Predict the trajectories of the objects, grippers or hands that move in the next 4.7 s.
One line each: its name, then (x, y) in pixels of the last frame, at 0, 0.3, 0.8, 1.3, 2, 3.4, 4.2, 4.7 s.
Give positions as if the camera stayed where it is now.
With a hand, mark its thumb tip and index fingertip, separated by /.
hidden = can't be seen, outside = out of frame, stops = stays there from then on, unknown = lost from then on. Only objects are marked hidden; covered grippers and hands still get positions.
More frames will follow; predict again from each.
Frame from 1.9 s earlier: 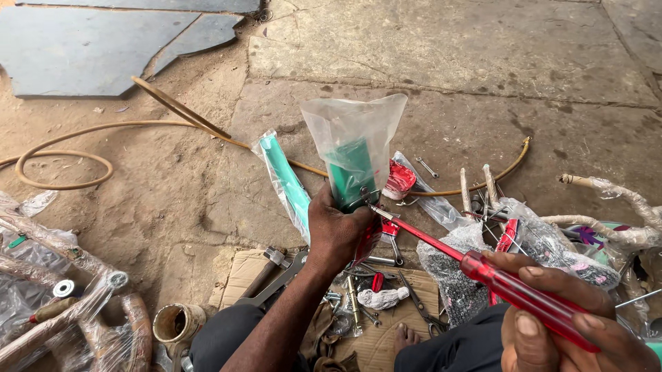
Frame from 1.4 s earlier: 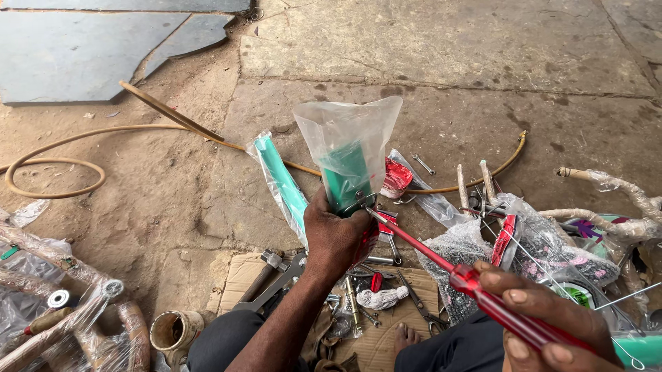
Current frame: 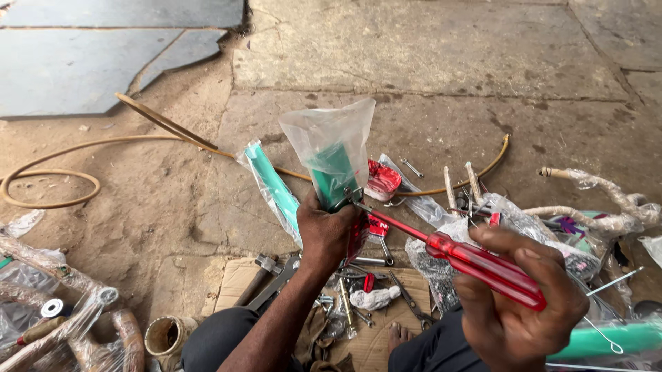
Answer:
teal bicycle mudguard in plastic wrap: (334, 191) (334, 191) (336, 194) (334, 194) (333, 194) (325, 191) (325, 225) (334, 226)
red-handled screwdriver: (441, 246) (440, 247) (443, 259) (444, 261) (444, 249) (438, 267) (415, 311) (426, 314)
left hand: (355, 206)/(349, 192) (355, 209)/(350, 195) (354, 210)/(349, 195) (355, 210)/(347, 194) (356, 208)/(350, 194) (344, 210)/(339, 187) (348, 237)/(339, 217) (355, 238)/(347, 223)
right hand: (460, 271)/(533, 252) (474, 276)/(534, 257) (477, 298)/(517, 288) (480, 302)/(526, 286) (469, 283)/(538, 251) (452, 301)/(478, 281) (430, 359)/(431, 318) (441, 362)/(446, 326)

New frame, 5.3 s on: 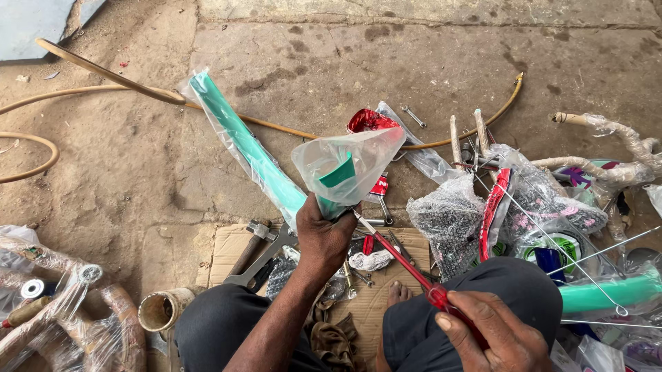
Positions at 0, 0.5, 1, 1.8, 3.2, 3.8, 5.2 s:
teal bicycle mudguard in plastic wrap: (333, 196) (336, 196) (313, 186) (315, 177) (343, 190) (342, 195) (344, 200)
red-handled screwdriver: (432, 292) (425, 292) (402, 280) (400, 276) (439, 285) stops
left hand: (355, 209)/(347, 190) (352, 208)/(349, 188) (340, 197)/(331, 179) (342, 188)/(329, 171) (367, 201)/(358, 179) (366, 203)/(355, 183) (359, 212)/(356, 193)
right hand: (447, 317)/(453, 296) (454, 302)/(432, 275) (409, 314)/(410, 277) (409, 310)/(416, 275) (448, 323)/(453, 285) (445, 325)/(454, 287) (444, 317)/(455, 295)

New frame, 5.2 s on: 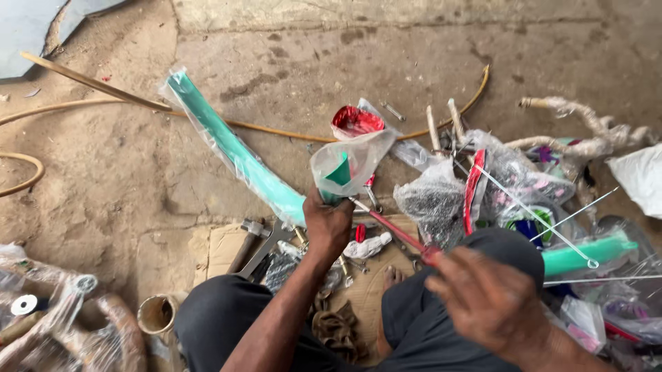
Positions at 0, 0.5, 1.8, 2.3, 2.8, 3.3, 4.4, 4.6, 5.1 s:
teal bicycle mudguard in plastic wrap: (333, 188) (320, 181) (315, 175) (318, 173) (316, 172) (304, 170) (310, 167) (321, 173) (309, 167)
red-handled screwdriver: (427, 253) (412, 255) (407, 245) (417, 237) (410, 237) (396, 241) (403, 233) (406, 233) (390, 236)
left hand: (348, 198)/(344, 180) (345, 189)/(332, 180) (340, 183)/(328, 170) (344, 182)/(332, 169) (337, 185)/(330, 165) (330, 176)/(319, 162) (332, 177)/(325, 164) (339, 186)/(334, 165) (326, 182)/(321, 162)
right hand: (436, 283)/(443, 259) (432, 278)/(434, 260) (418, 271)/(415, 234) (425, 259)/(428, 234) (418, 254)/(415, 228) (402, 272)/(404, 234) (431, 266)/(399, 233) (417, 249)/(406, 222) (397, 257)/(391, 224)

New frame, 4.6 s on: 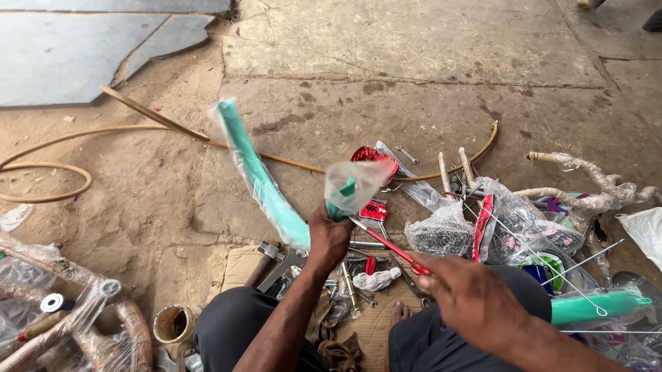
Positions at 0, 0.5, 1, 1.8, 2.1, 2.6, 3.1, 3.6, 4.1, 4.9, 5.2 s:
teal bicycle mudguard in plastic wrap: (338, 204) (327, 197) (325, 194) (323, 190) (321, 190) (322, 195) (310, 191) (314, 192) (307, 189) (311, 188) (304, 189)
red-handled screwdriver: (416, 263) (400, 267) (402, 262) (404, 260) (403, 258) (399, 265) (383, 268) (360, 252) hidden hidden hidden
small red and black reflector: (370, 265) (370, 265) (370, 265) (370, 265) (370, 265) (370, 265) hidden hidden hidden (372, 268) (370, 250)
left hand: (354, 217)/(351, 197) (343, 212)/(339, 194) (346, 205)/(337, 193) (343, 201)/(334, 190) (344, 201)/(334, 190) (344, 207)/(335, 196) (329, 205)/(321, 192) (337, 196)/(321, 182) (332, 192)/(320, 185) (333, 190)/(319, 178) (324, 188)/(313, 180)
right hand: (426, 280)/(416, 253) (406, 288)/(402, 256) (410, 285)/(405, 248) (416, 292)/(418, 252) (416, 291)/(417, 254) (407, 297)/(399, 256) (408, 267)/(381, 262) (347, 251)/(349, 242) (352, 258)/(353, 253) (365, 267)/(374, 248) (376, 226)/(369, 225)

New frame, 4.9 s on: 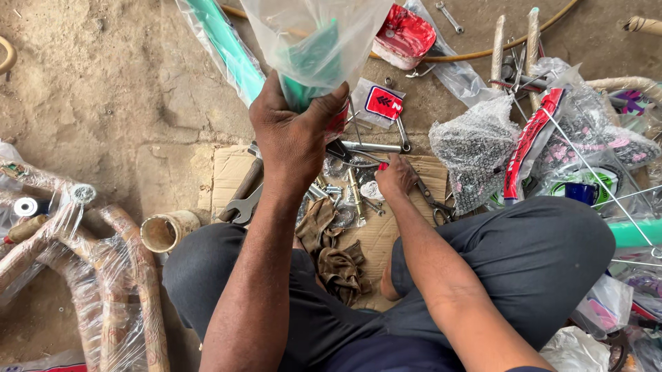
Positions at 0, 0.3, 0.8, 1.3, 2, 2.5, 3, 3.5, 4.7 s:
teal bicycle mudguard in plastic wrap: (308, 83) (299, 81) (291, 80) (281, 46) (351, 57) (370, 47) (370, 45) (339, 66) (316, 62)
small red and black reflector: (383, 166) (383, 151) (350, 127) (408, 119) (390, 90) (400, 87) (401, 89) (376, 107) (344, 100)
left hand: (342, 86)/(321, 65) (328, 82)/(312, 68) (271, 54)/(271, 37) (285, 76)/(289, 66) (349, 82)/(349, 66) (366, 78)/(371, 82) (359, 74)/(372, 77) (374, 90)/(357, 64) (338, 83)/(325, 66)
right hand: (376, 168)/(388, 147) (396, 125)/(386, 123) (323, 151)/(329, 96) (409, 86)/(380, 79) (387, 115)/(390, 53) (395, 113)/(409, 58) (385, 113)/(405, 63) (358, 118)/(379, 72) (345, 113)/(355, 65)

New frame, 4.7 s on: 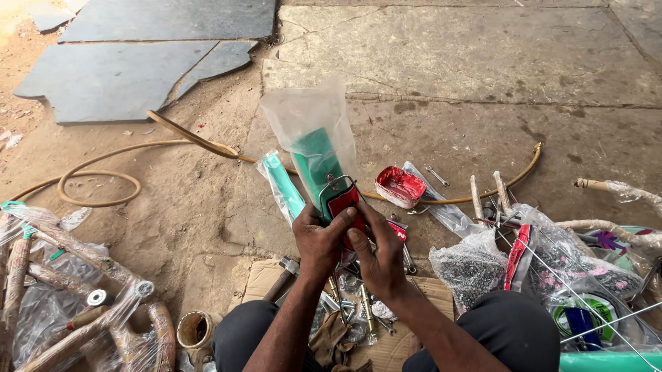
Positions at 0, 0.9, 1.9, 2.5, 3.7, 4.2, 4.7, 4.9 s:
teal bicycle mudguard in plastic wrap: (335, 198) (331, 187) (346, 184) (359, 183) (322, 194) (319, 198) (315, 188) (326, 186)
small red and black reflector: (354, 223) (352, 215) (356, 210) (357, 221) (358, 274) (347, 275) stops
large metal scissors: (431, 310) (431, 310) (431, 310) (431, 310) (431, 310) (431, 310) (424, 294) (430, 302)
left hand: (349, 211)/(341, 201) (327, 199)/(338, 200) (338, 192)/(354, 197) (352, 190)/(364, 192) (307, 192)/(318, 210) (300, 196)/(313, 214) (303, 193)/(316, 203) (316, 191)/(329, 194)
right hand: (353, 231)/(361, 201) (350, 230)/(356, 198) (378, 220)/(380, 194) (361, 228)/(375, 201) (355, 282)/(360, 275) (362, 279)/(368, 273) (427, 300)/(437, 295) (454, 265)/(465, 262)

